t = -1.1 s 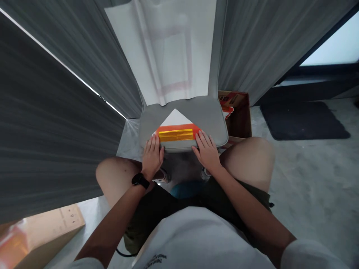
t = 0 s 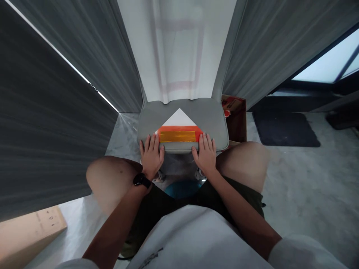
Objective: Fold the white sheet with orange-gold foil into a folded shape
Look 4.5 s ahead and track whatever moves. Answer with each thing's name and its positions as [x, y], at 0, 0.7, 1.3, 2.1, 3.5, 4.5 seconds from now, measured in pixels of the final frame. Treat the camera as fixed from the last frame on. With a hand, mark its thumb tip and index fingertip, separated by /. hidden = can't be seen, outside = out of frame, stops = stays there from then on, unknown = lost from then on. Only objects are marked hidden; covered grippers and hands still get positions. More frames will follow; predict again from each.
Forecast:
folded white paper with orange-gold foil: [178, 129] [178, 129] [181, 131] [194, 137] [192, 161] [192, 163]
left hand: [162, 147]/[159, 135] [155, 138]/[151, 131] [161, 138]/[157, 135] [187, 164]/[180, 150] [175, 152]/[174, 149] [170, 151]/[171, 150]
right hand: [193, 147]/[200, 134] [210, 146]/[207, 140] [196, 157]/[193, 159] [193, 143]/[195, 155] [200, 155]/[199, 152] [214, 144]/[209, 145]

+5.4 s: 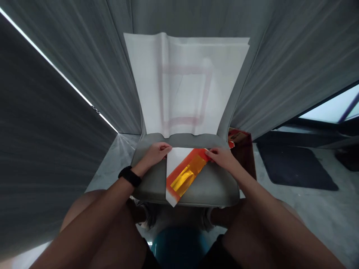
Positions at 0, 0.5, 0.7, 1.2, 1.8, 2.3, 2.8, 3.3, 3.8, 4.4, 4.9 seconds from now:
folded white paper with orange-gold foil: [183, 170] [184, 170] [184, 167] [184, 167] [184, 167] [184, 167] [184, 167] [184, 167] [184, 167] [186, 171] [179, 178]
left hand: [174, 149]/[172, 152] [174, 148]/[172, 151] [173, 149]/[170, 152] [169, 147]/[169, 145] [201, 196]/[196, 173] [188, 212]/[189, 187] [179, 208]/[184, 189] [177, 210]/[182, 191] [175, 213]/[181, 194] [179, 213]/[181, 194] [193, 237]/[204, 228]
right hand: [202, 151]/[206, 157] [195, 153]/[193, 146] [191, 156]/[194, 145] [188, 158]/[195, 145] [189, 156]/[195, 143] [188, 155]/[194, 143] [191, 158]/[193, 145] [188, 158]/[195, 144] [197, 166]/[200, 151] [205, 174]/[200, 162] [193, 205]/[190, 209]

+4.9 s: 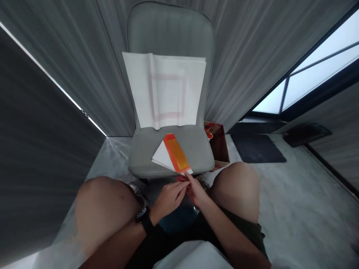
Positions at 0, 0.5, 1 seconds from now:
folded white paper with orange-gold foil: [171, 155] [183, 162] [189, 166]
left hand: [184, 189]/[192, 184] [162, 147]/[159, 143] [173, 154]/[169, 146]
right hand: [183, 172]/[181, 178] [200, 170]/[200, 173] [194, 170]/[194, 171]

